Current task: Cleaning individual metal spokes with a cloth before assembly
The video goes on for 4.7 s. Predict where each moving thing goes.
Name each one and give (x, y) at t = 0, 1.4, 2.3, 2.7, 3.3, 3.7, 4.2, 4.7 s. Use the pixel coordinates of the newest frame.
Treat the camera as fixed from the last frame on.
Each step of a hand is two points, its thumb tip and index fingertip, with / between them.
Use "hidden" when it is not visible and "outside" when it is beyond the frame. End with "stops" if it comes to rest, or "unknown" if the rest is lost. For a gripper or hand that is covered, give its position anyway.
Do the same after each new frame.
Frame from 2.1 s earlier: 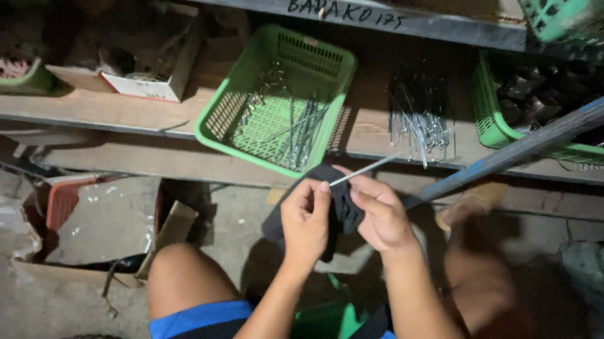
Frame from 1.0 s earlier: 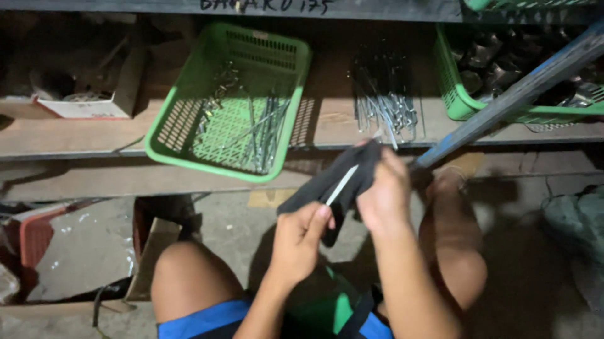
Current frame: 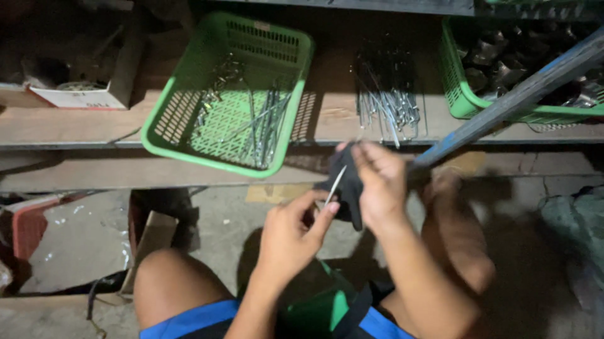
thin metal spoke: (340, 178) (328, 196) (338, 191) (337, 192) (331, 198) (325, 191) (314, 191) (311, 189)
black cloth: (346, 184) (336, 205) (342, 208) (340, 206) (337, 207) (328, 204) (320, 198) (317, 195)
left hand: (331, 211)/(330, 204) (326, 218)/(315, 212) (324, 208)/(329, 210) (318, 207)/(325, 213) (322, 218)/(322, 213) (311, 208)/(315, 217) (297, 209)/(303, 215) (301, 207)/(306, 209)
right hand: (352, 151)/(342, 148) (343, 171)/(333, 170) (354, 170)/(345, 166) (355, 172)/(345, 169) (350, 174)/(341, 170) (344, 168)/(335, 164) (332, 165)/(325, 162) (330, 163)/(329, 153)

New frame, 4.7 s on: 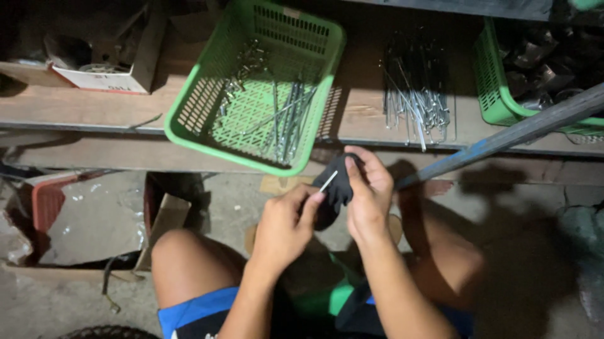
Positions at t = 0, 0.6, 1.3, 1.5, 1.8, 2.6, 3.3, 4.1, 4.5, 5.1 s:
thin metal spoke: (328, 182) (325, 181) (323, 192) (322, 191) (321, 188) (332, 187) (346, 186) (293, 205) (304, 205) (307, 208)
black cloth: (333, 188) (333, 194) (322, 193) (324, 197) (323, 195) (337, 185) (327, 204) (320, 226) (334, 225) (335, 221)
left hand: (318, 199)/(322, 202) (310, 200)/(319, 201) (312, 212)/(316, 210) (311, 214)/(316, 204) (301, 208)/(304, 200) (291, 222)/(297, 212) (310, 219)/(314, 221) (290, 213)/(285, 209) (301, 222)/(314, 195) (314, 209)/(313, 202)
right hand: (349, 156)/(348, 146) (343, 171)/(343, 159) (349, 172)/(341, 167) (347, 170)/(339, 166) (346, 169)/(341, 163) (389, 155)/(378, 151) (366, 176)/(356, 171) (326, 207)/(321, 198) (342, 190)/(338, 184) (349, 184)/(345, 188)

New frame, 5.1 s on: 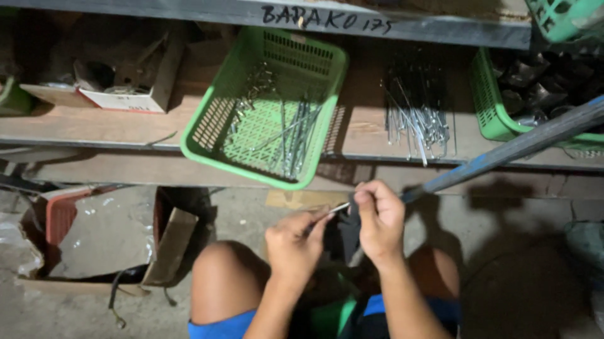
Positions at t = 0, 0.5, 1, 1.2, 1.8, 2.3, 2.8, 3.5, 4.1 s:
thin metal spoke: (319, 218) (321, 220) (316, 221) (307, 222) (292, 232) (306, 219) (310, 226) (308, 224) (312, 211)
black cloth: (345, 231) (352, 221) (350, 224) (357, 232) (346, 241) (355, 224) (353, 235) (354, 234) (360, 225)
left hand: (326, 219)/(324, 212) (337, 225)/(333, 212) (337, 218)/(332, 214) (337, 214)/(334, 200) (330, 221)/(325, 217) (337, 214)/(341, 209) (345, 215)/(346, 210) (338, 214)/(329, 218) (345, 206)/(342, 199)
right hand: (359, 195)/(355, 199) (355, 195)/(362, 194) (354, 195)/(356, 190) (359, 199)/(360, 194) (347, 203)/(345, 206) (359, 196)/(356, 202) (363, 198)/(361, 200) (360, 192)/(361, 192) (363, 188)/(361, 189)

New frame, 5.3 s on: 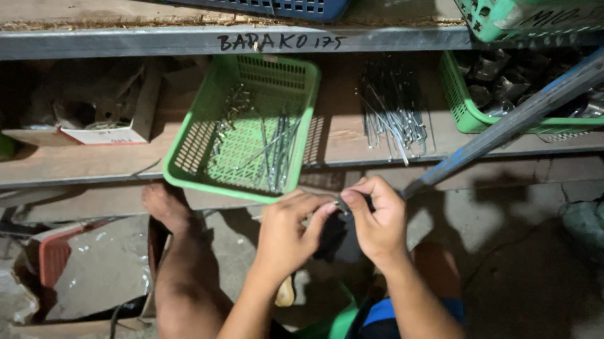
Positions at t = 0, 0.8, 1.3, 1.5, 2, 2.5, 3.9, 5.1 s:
thin metal spoke: (300, 217) (297, 214) (286, 212) (293, 214) (300, 212) (315, 205) (326, 182) (372, 177)
black cloth: (340, 235) (337, 232) (336, 235) (337, 235) (330, 232) (327, 235) (357, 204) (372, 219)
left hand: (328, 211)/(333, 203) (322, 204)/(332, 203) (323, 206)/(317, 215) (328, 210)/(325, 194) (328, 214)/(320, 207) (323, 205)/(322, 226) (274, 206)/(273, 218) (363, 180)/(369, 180)
right hand: (345, 195)/(351, 197) (337, 190)/(340, 190) (335, 193)/(337, 194) (342, 189)/(344, 189) (331, 190)/(324, 187) (331, 194)/(319, 198) (399, 144)/(388, 143) (391, 171)/(389, 167)

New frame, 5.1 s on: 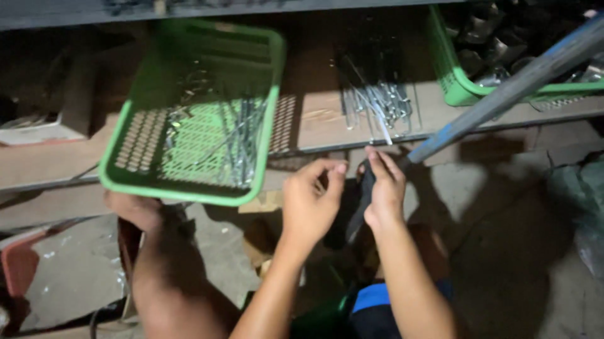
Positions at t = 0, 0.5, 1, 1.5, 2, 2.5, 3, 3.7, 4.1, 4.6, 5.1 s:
thin metal spoke: (347, 168) (359, 164) (360, 164) (343, 154) (331, 125) (280, 124) (275, 149) (262, 162) (268, 154) (256, 172) (253, 177)
black cloth: (353, 207) (355, 212) (352, 209) (332, 227) (346, 196) (291, 239) (320, 189) (316, 150) (305, 157) (304, 166) (294, 176)
left hand: (337, 171)/(344, 171) (363, 167)/(363, 144) (363, 170)/(364, 150) (342, 163)/(355, 175) (321, 168)/(334, 186) (258, 176)/(272, 185) (242, 188)/(243, 189) (249, 188)/(250, 198) (245, 192)/(252, 193) (230, 194)/(232, 190) (224, 195)/(222, 195)
right hand: (371, 154)/(369, 150) (361, 166)/(358, 153) (366, 157)/(361, 156) (341, 191)/(336, 190) (404, 135)/(397, 141) (332, 225)/(323, 224) (324, 211)/(316, 207) (316, 172)/(307, 169) (298, 190)/(289, 187) (294, 189)/(286, 188) (285, 191)/(280, 190)

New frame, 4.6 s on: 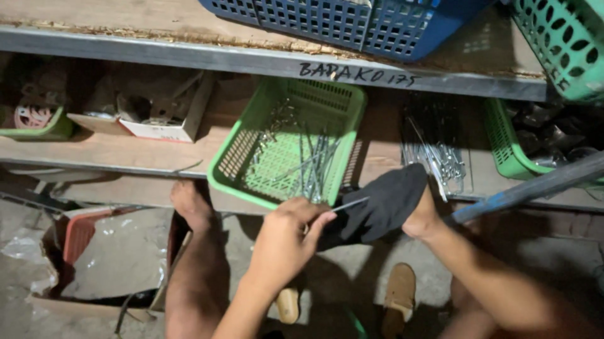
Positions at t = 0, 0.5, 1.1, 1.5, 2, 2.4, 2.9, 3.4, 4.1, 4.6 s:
thin metal spoke: (352, 204) (349, 208) (348, 217) (346, 227) (343, 207) (353, 209) (357, 206) (350, 211) (363, 207) (359, 209)
black cloth: (379, 205) (370, 213) (373, 222) (362, 256) (354, 208) (365, 230) (374, 225) (371, 220) (386, 220) (391, 222)
left hand: (327, 219)/(326, 215) (323, 219)/(318, 218) (319, 222)/(320, 222) (328, 227)/(326, 228) (315, 214)/(313, 211) (320, 213)/(317, 214) (327, 211)/(320, 217) (311, 206)/(307, 209) (323, 218)/(311, 218) (310, 205)/(303, 217)
right hand: (367, 225)/(358, 222) (360, 226)/(353, 223) (387, 228)/(381, 226) (385, 238)/(393, 235) (383, 206)/(371, 206) (386, 201)/(384, 205) (383, 197)/(388, 206) (393, 206)/(394, 216) (402, 195)/(407, 213) (398, 209)/(403, 219)

